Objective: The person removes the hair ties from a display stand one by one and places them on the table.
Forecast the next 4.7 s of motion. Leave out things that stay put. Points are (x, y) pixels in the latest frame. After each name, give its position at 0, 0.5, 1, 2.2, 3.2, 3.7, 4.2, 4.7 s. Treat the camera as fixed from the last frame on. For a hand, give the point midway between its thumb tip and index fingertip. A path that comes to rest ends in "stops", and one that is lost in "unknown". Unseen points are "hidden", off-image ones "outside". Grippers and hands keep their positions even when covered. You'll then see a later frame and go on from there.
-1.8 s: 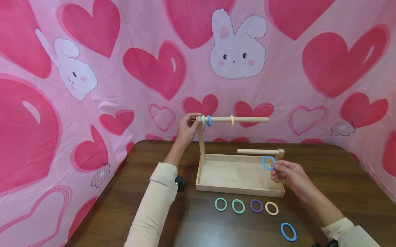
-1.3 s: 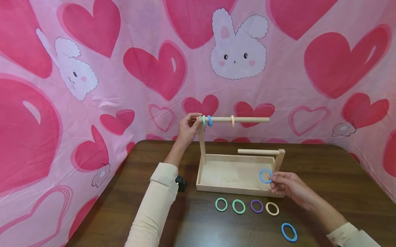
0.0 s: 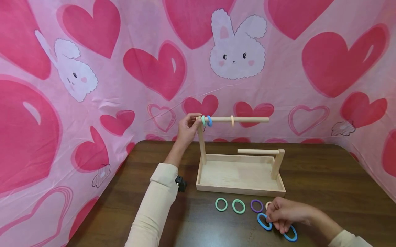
right hand: (272, 226) (274, 228) (275, 230) (269, 204) (251, 164) (243, 150) (236, 136) (232, 126)

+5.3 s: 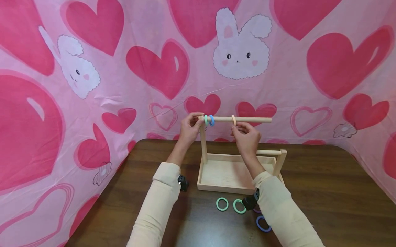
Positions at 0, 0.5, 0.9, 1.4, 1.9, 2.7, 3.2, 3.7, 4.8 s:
peach hair tie: (235, 120) (236, 120) (239, 119) (242, 119) (248, 118) (258, 119) (265, 119) (271, 119) (279, 123)
right hand: (234, 124) (236, 124) (239, 124) (242, 123) (246, 123) (256, 123) (264, 123) (271, 123) (281, 126)

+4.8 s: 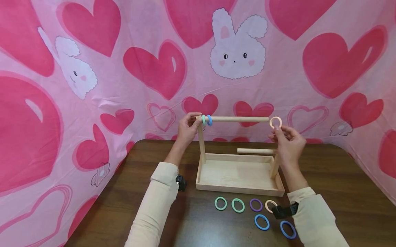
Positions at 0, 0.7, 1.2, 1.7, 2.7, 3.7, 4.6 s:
peach hair tie: (275, 123) (269, 132) (265, 141) (261, 151) (245, 182) (240, 220) (238, 226)
right hand: (278, 126) (273, 136) (269, 144) (266, 155) (250, 186) (245, 223) (243, 225)

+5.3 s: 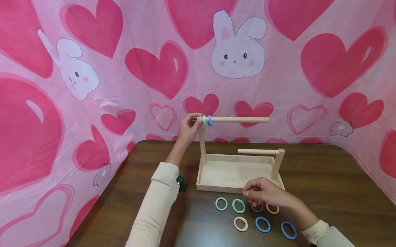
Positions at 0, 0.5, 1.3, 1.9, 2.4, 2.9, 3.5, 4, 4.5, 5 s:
light blue hair tie: (210, 121) (210, 121) (210, 121) (210, 121) (210, 121) (210, 120) (212, 121) (213, 120) (218, 120) (223, 119)
right hand: (245, 197) (237, 167) (221, 141) (215, 128) (213, 125) (212, 124) (211, 125) (213, 125) (217, 124) (222, 124)

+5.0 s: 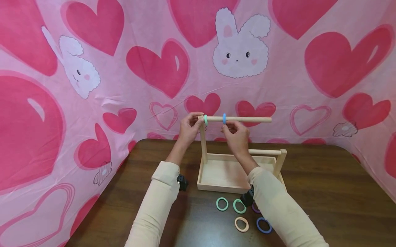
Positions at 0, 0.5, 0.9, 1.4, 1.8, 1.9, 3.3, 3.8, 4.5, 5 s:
light blue hair tie: (225, 119) (230, 119) (235, 119) (243, 120) (246, 119) (248, 120) (267, 121) (272, 123) (274, 126) (268, 134)
right hand: (224, 124) (230, 124) (235, 124) (242, 125) (246, 124) (247, 124) (267, 125) (273, 126) (277, 131) (273, 140)

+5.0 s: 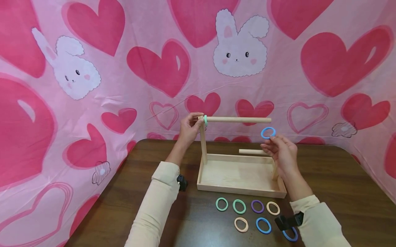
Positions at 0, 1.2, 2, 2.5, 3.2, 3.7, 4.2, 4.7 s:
light blue hair tie: (268, 132) (235, 173) (216, 222) (215, 228) (218, 225) stops
right hand: (273, 137) (240, 177) (221, 225) (220, 231) (225, 219) (222, 186) (221, 162) (220, 141)

